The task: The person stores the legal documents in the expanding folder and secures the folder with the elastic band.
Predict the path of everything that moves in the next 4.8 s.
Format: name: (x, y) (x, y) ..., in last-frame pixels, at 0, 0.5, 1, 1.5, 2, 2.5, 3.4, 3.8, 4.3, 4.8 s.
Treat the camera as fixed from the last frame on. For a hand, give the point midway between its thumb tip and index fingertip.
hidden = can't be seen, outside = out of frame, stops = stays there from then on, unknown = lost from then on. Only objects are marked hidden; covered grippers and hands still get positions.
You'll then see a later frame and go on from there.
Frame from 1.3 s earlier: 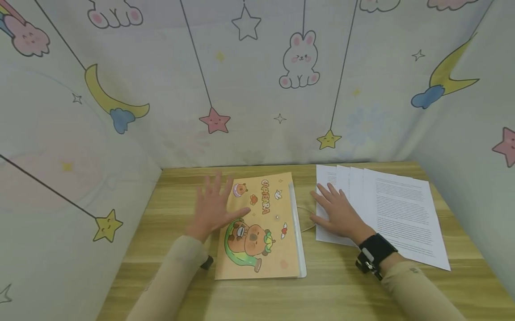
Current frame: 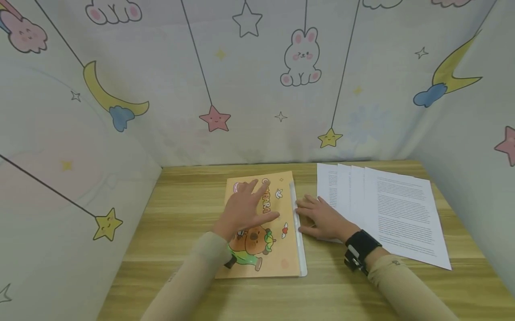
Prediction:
left hand: (269, 196) (281, 202) (283, 209) (281, 214) (282, 213) (285, 211) (283, 210) (277, 208) (269, 199) (263, 195)

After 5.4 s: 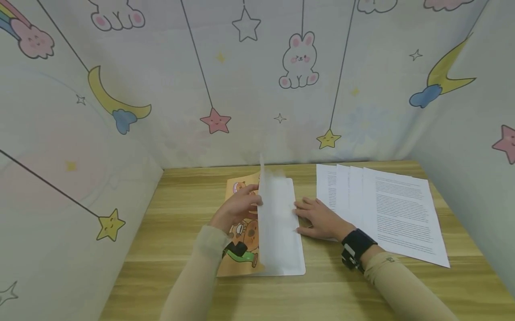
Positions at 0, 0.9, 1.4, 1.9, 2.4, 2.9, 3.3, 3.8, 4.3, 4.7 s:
right hand: (290, 220) (290, 214) (302, 209) (317, 205) (345, 200) (379, 201) (402, 206) (412, 223) stops

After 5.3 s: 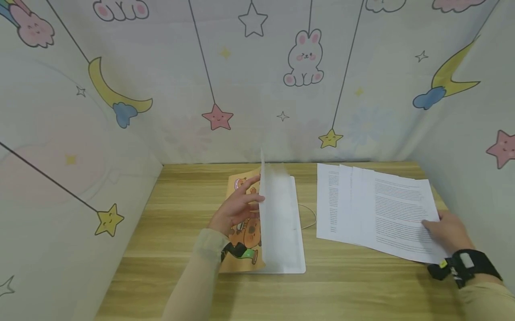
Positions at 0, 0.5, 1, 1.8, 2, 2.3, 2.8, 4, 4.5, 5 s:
printed white document sheet: (402, 214) (402, 213) (402, 207) (379, 196) (371, 193) (361, 192) (341, 194) (309, 206) (306, 204) (302, 206)
right hand: (423, 220) (431, 217) (433, 213) (405, 197) (397, 194) (383, 191) (364, 190) (331, 199) (329, 198) (324, 200)

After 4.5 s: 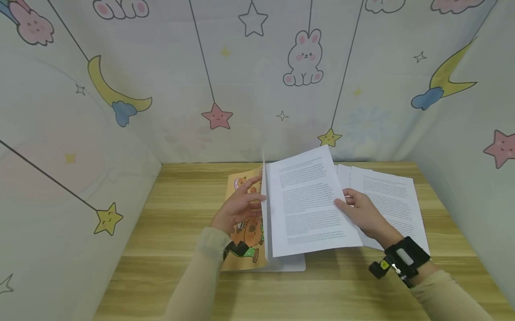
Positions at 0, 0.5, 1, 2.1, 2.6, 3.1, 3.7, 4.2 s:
printed white document sheet: (306, 203) (301, 205) (294, 206) (289, 210) (286, 210) stops
right hand: (328, 198) (324, 199) (317, 199) (312, 202) (311, 200) (307, 200) stops

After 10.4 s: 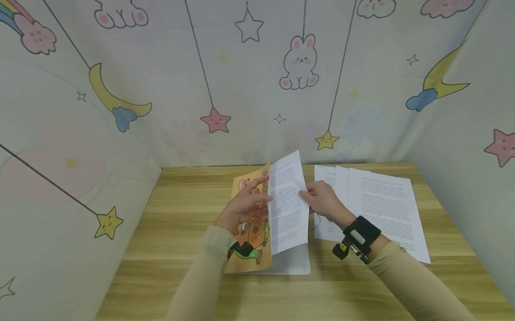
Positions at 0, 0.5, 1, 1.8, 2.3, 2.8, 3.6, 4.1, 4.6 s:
right hand: (294, 193) (287, 194) (282, 196) (277, 198) (274, 199) (274, 198) (300, 186) (338, 190) (380, 202)

